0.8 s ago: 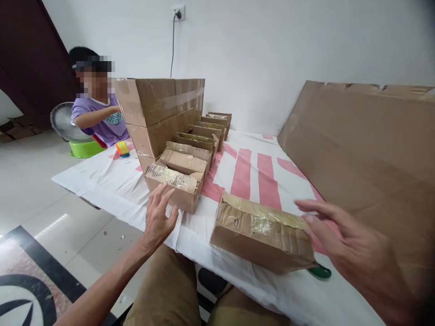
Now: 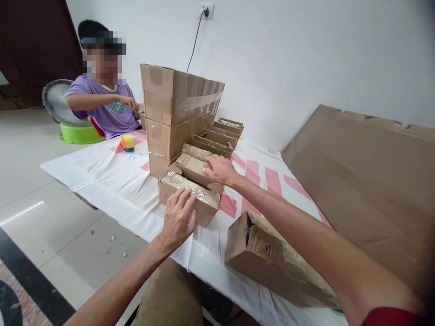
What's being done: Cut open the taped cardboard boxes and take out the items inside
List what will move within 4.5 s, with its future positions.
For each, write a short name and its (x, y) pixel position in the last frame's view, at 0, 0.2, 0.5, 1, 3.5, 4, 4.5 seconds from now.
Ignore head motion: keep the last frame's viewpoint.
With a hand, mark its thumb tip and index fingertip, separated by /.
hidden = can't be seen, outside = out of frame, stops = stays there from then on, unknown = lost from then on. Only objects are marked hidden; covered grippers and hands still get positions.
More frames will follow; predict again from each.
open small cardboard box with printed flaps: (191, 186) (192, 187) (188, 191) (192, 195) stops
left hand: (191, 208)/(197, 196) (191, 209)/(197, 196) (189, 209)/(196, 194) (189, 226)/(192, 215) unknown
right hand: (204, 169)/(205, 164) (203, 168)/(204, 163) (196, 182)/(200, 189) (225, 198)/(221, 195) outside outside outside

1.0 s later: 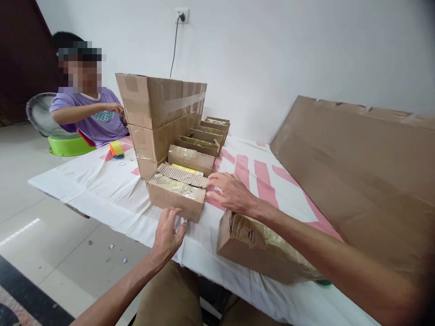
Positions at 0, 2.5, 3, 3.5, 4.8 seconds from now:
green utility knife: (322, 283) (322, 283) (322, 283) (322, 283) (362, 271)
right hand: (209, 191)/(206, 190) (346, 321)/(337, 314) (342, 321)/(331, 315) (347, 308)/(334, 299) (366, 279)/(354, 270)

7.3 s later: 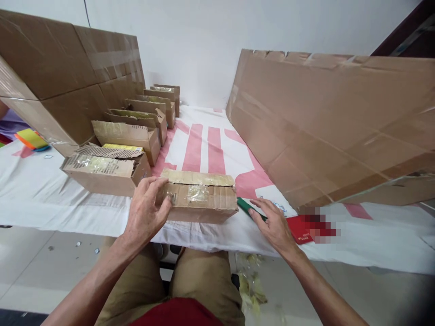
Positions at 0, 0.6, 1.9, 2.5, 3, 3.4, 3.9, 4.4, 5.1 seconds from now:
small cardboard box with yellowish tape: (198, 196) (195, 199) (196, 196) (196, 198) (199, 192) (200, 184) (194, 163) (190, 164) (190, 164)
green utility knife: (247, 207) hidden (251, 216) stops
red and clear bag of rice crackers: hidden (191, 193) (191, 190) (194, 178) (268, 144) (307, 181) (271, 207) (270, 219) (214, 288)
left hand: (164, 195)/(167, 181) (149, 213)/(158, 217) (152, 217)/(166, 208) (159, 199)/(164, 199) (169, 205)/(155, 180) (179, 197)/(172, 188) (180, 173)/(169, 157) (182, 208)/(177, 189) (164, 278)/(176, 229)
right hand: (250, 208)/(246, 202) (239, 207)/(229, 209) (213, 197)/(203, 183) (223, 169)/(221, 169) (317, 153)/(323, 152) (360, 185)/(381, 183) (319, 202)/(326, 199) (313, 213)/(313, 210) (314, 246)/(305, 220)

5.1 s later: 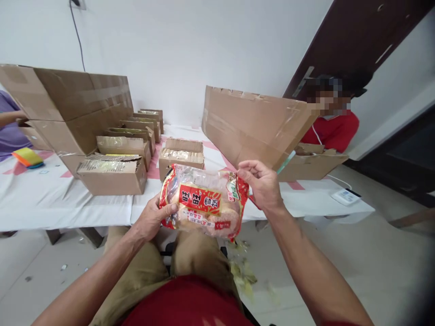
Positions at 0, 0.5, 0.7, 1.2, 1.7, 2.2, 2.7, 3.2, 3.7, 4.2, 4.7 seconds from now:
red and clear bag of rice crackers: (203, 201) (182, 204) (192, 215) (169, 229) (163, 236) (154, 246) (147, 277) (145, 287) outside outside outside
left hand: (177, 203)/(178, 193) (156, 207)/(161, 196) (161, 220)/(165, 201) (129, 246)/(136, 206) (104, 271)/(118, 218) (90, 248)/(94, 232) (78, 264)/(87, 235) (78, 272)/(87, 241) (62, 293)/(75, 260) (83, 276)/(85, 259) (85, 272)/(87, 258)
right hand: (238, 168)/(240, 166) (207, 211)/(204, 196) (220, 219)/(214, 202) (202, 251)/(197, 221) (189, 256)/(194, 240) (187, 263)/(188, 249) (194, 320)/(189, 237) (191, 292)/(188, 278) outside outside outside

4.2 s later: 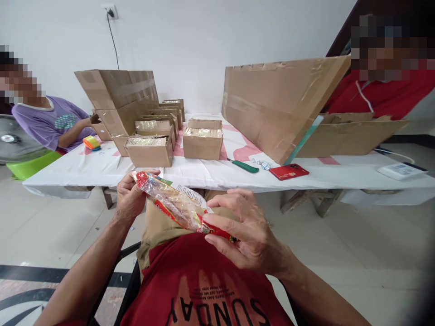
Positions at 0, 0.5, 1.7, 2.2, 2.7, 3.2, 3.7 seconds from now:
red and clear bag of rice crackers: (180, 205) (180, 206) (170, 202) (169, 220) (170, 222) (174, 202) (203, 204)
left hand: (152, 179)/(149, 177) (152, 178)/(150, 179) (147, 178)/(144, 179) (141, 176)/(146, 179) (148, 178)/(150, 181) (141, 174)/(144, 174) (151, 183)/(156, 170)
right hand: (211, 232)/(205, 222) (215, 217)/(211, 214) (206, 221)/(209, 227) (205, 304)/(189, 252) (194, 291)/(185, 251) (201, 221)/(197, 214) (224, 186)/(220, 189)

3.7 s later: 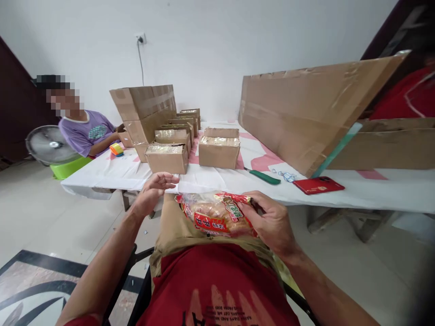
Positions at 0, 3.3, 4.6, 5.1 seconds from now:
red and clear bag of rice crackers: (217, 215) (226, 169) stops
scrap of clear yellowish tape: hidden (297, 274) (333, 267) (302, 246)
right hand: (241, 199)/(237, 202) (301, 270)/(299, 274) (332, 260)/(333, 268) (322, 248)/(319, 250)

